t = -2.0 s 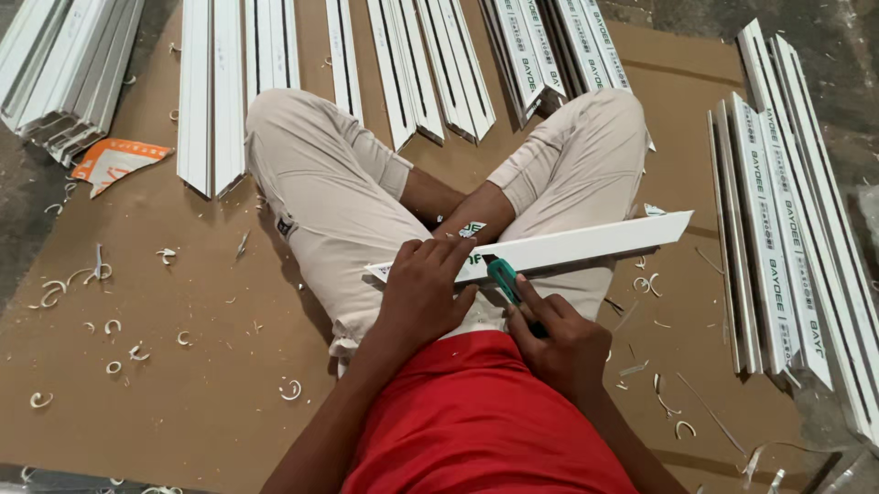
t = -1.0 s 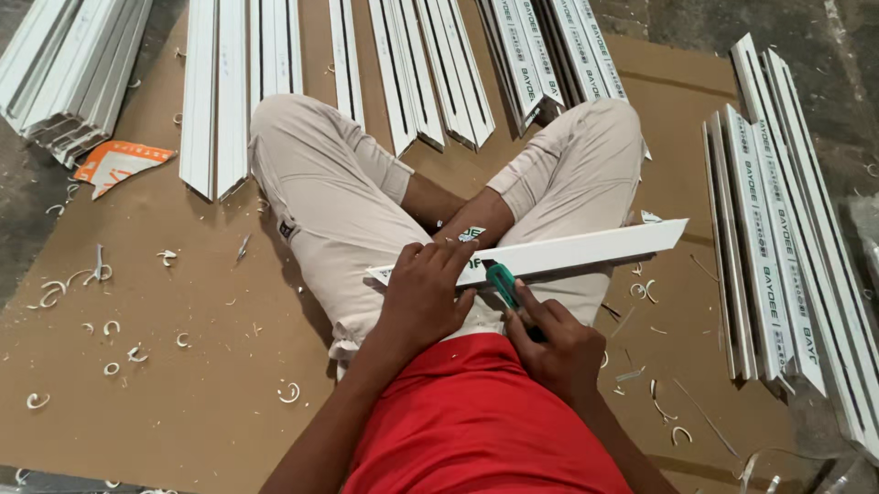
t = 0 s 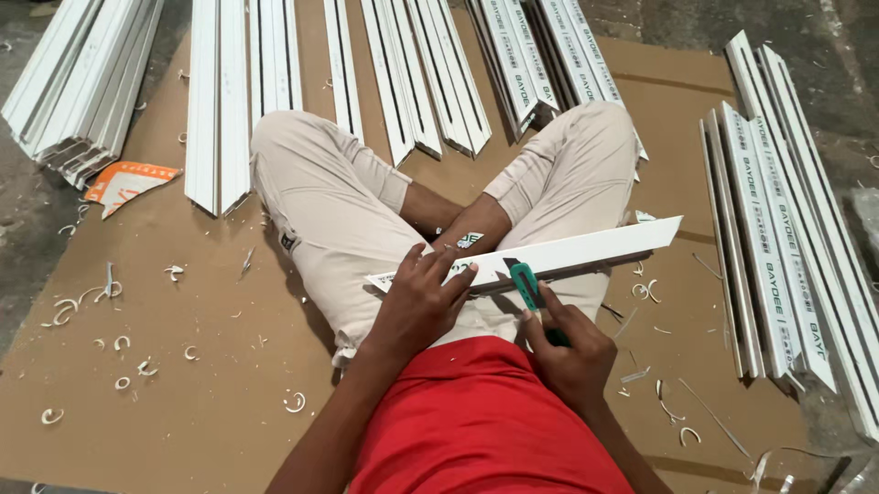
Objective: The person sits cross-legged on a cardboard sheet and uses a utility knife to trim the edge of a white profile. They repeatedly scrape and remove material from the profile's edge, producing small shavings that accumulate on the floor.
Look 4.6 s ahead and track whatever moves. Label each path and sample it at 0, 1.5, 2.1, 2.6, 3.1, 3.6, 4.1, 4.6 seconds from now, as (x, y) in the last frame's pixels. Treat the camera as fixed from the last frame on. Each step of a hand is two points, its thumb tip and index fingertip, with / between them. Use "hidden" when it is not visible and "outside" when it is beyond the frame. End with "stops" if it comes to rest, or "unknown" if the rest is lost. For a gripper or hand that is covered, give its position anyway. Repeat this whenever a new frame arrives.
green utility knife: (530, 291) (505, 294) stops
left hand: (466, 292)/(472, 265) (471, 292)/(458, 232) (472, 291)/(461, 231) (468, 293)/(464, 236) (469, 292)/(461, 229) stops
right hand: (527, 314)/(542, 279) (509, 318)/(513, 286) stops

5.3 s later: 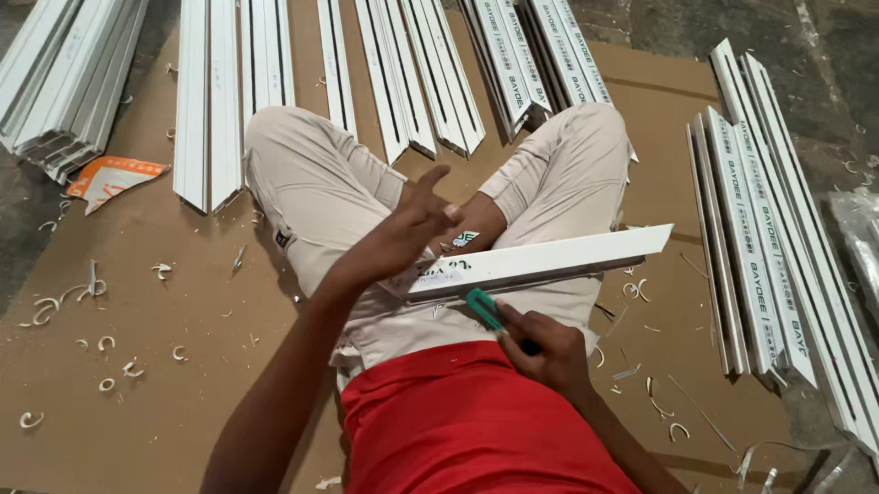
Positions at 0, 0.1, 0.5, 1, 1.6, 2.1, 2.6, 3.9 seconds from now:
green utility knife: (490, 314) (504, 309) (533, 298) (525, 298) (526, 296) (520, 303) (512, 302) (505, 302)
left hand: (453, 212)/(442, 175) (439, 219)/(431, 182) (482, 273)/(462, 236) (465, 279)/(459, 247) (477, 274)/(461, 235) (452, 272)/(454, 224) (453, 273)/(450, 237) (452, 302)/(460, 236)
right hand: (507, 332)/(510, 296) (511, 329)/(520, 294) (527, 320)/(545, 286) (522, 321)/(538, 286) (523, 325)/(539, 288) (521, 323)/(534, 287) (517, 328)/(528, 291) (509, 325)/(512, 292)

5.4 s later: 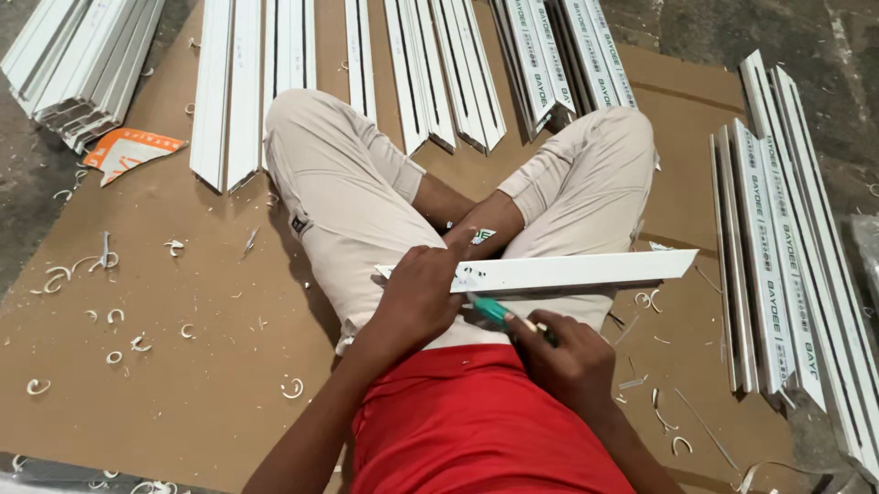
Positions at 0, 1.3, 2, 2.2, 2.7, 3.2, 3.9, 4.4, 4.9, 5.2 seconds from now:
green utility knife: (500, 314) (512, 315) (511, 306) (511, 305) (525, 302) (508, 312) (507, 300) (515, 304) (511, 306) (542, 298)
left hand: (457, 295)/(469, 227) (469, 301)/(459, 234) (466, 299)/(460, 229) (470, 300)/(463, 230) (486, 270)/(479, 260) (475, 265)/(475, 264) (480, 270)/(478, 259) (477, 268)/(476, 258) (478, 260)/(466, 245) (479, 264)/(473, 256)
right hand: (520, 332)/(517, 312) (528, 321)/(522, 307) (530, 316)/(524, 300) (530, 316)/(525, 299) (541, 313)/(534, 296) (524, 319)/(520, 302) (531, 312)/(526, 297) (532, 314)/(528, 297) (532, 318)/(528, 302) (557, 310)/(555, 291)

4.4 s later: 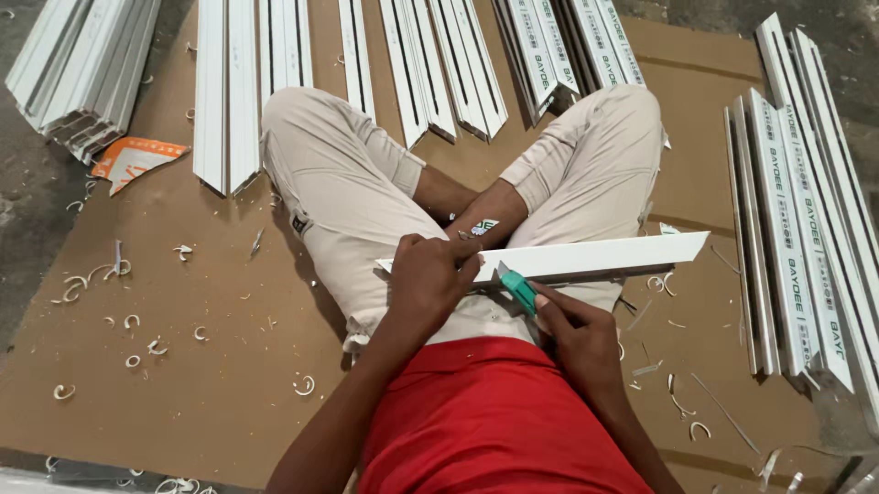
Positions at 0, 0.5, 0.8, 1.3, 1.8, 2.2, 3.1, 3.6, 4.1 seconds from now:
green utility knife: (522, 292) (518, 295) (548, 285) (563, 283) (571, 283) (566, 289) (537, 297) (517, 290) (512, 295)
left hand: (481, 257)/(480, 247) (481, 249)/(469, 235) (483, 254)/(477, 246) (508, 256)/(487, 232) (455, 234)/(445, 213) (201, 174)/(212, 192) (343, 236)/(311, 189) (451, 287)/(444, 243) (451, 287)/(443, 245)
right hand: (539, 301)/(535, 284) (540, 305)/(535, 290) (564, 296)/(562, 277) (578, 296)/(574, 278) (588, 297)/(583, 277) (589, 302)/(582, 286) (541, 321)/(556, 302) (547, 313)/(539, 286) (533, 314)/(523, 284)

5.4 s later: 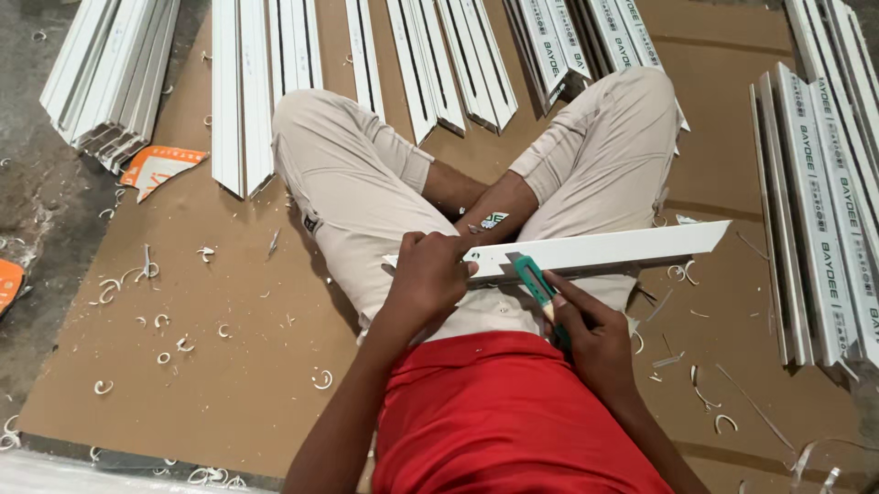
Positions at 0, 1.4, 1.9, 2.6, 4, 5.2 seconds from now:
green utility knife: (538, 285) (509, 285) (499, 287) (533, 279) (520, 288) (517, 291)
left hand: (472, 268)/(478, 254) (461, 300)/(468, 256) (462, 296)/(468, 252) (473, 254)/(471, 245) (480, 248)/(474, 240) (347, 203)/(356, 228)
right hand: (556, 302)/(546, 274) (532, 304)/(522, 273) (526, 309)/(517, 278) (552, 301)/(543, 274) (551, 312)/(544, 282) (538, 313)/(535, 285)

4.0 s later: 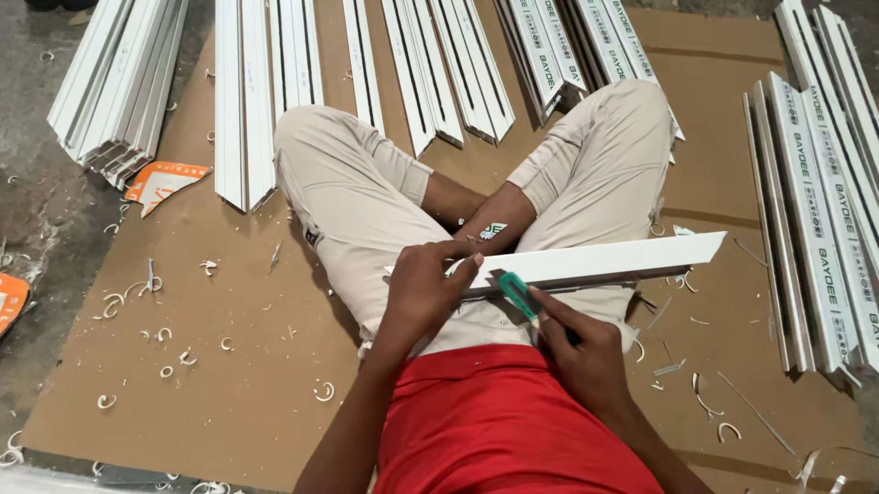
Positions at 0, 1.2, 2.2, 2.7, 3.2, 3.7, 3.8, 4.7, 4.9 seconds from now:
green utility knife: (519, 295) (517, 299) (501, 304) (541, 293) (517, 298) (508, 300) (507, 300) (524, 292) (519, 291)
left hand: (479, 256)/(473, 249) (348, 214)/(357, 238) (431, 270)/(423, 261) (482, 280)/(461, 249) (462, 275)/(462, 258) (450, 283)/(457, 257) (450, 287)/(458, 258) (476, 274)/(463, 254) (469, 276)/(462, 257)
right hand: (551, 319)/(543, 289) (538, 320)/(535, 292) (525, 325)/(518, 295) (559, 314)/(557, 284) (540, 317)/(533, 287) (531, 321)/(523, 289) (530, 320)/(523, 289) (545, 315)/(542, 286) (541, 316)/(536, 286)

